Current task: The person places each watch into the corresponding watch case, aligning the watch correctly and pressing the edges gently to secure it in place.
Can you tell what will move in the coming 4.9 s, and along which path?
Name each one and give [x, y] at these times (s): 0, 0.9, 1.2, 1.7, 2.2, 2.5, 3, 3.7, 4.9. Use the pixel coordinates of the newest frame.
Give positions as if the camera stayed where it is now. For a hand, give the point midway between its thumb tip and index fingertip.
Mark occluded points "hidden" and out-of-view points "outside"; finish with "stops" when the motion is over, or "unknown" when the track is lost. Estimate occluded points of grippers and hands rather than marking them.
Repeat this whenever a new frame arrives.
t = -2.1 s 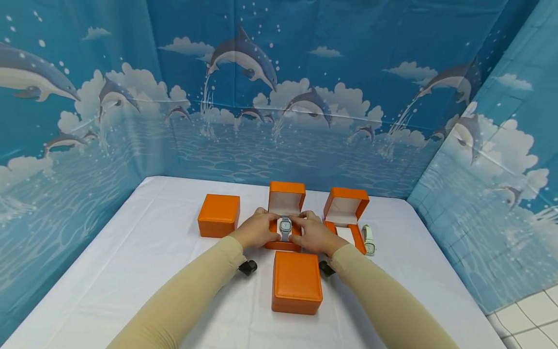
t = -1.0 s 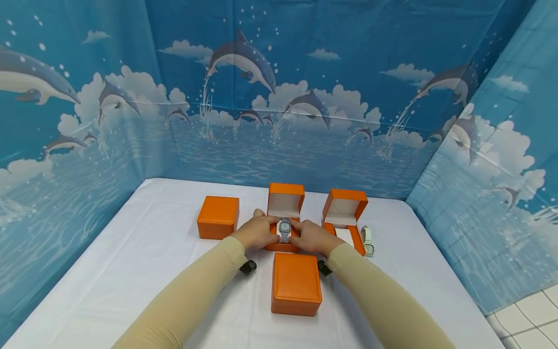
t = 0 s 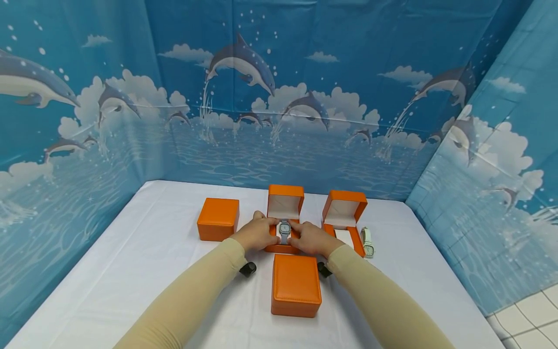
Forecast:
left hand: [289, 231] [290, 230] [290, 230] [281, 209] [278, 187] [282, 187] [281, 189] [281, 191] [282, 197]
right hand: [295, 231] [296, 230] [297, 229] [307, 215] [310, 186] [309, 186] [308, 189] [308, 191] [307, 197]

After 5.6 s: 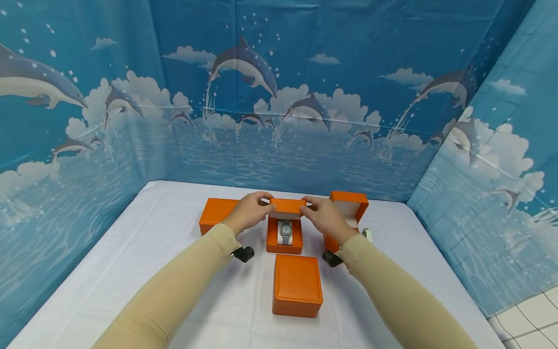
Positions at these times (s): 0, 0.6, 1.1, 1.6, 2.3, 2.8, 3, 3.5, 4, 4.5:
left hand: [284, 202] [284, 206] [284, 210] [283, 215] [282, 223] [281, 233] [281, 233] [282, 234] [291, 224] [316, 213]
right hand: [308, 203] [308, 207] [308, 211] [308, 217] [307, 228] [307, 238] [307, 239] [309, 238] [343, 227] [376, 243]

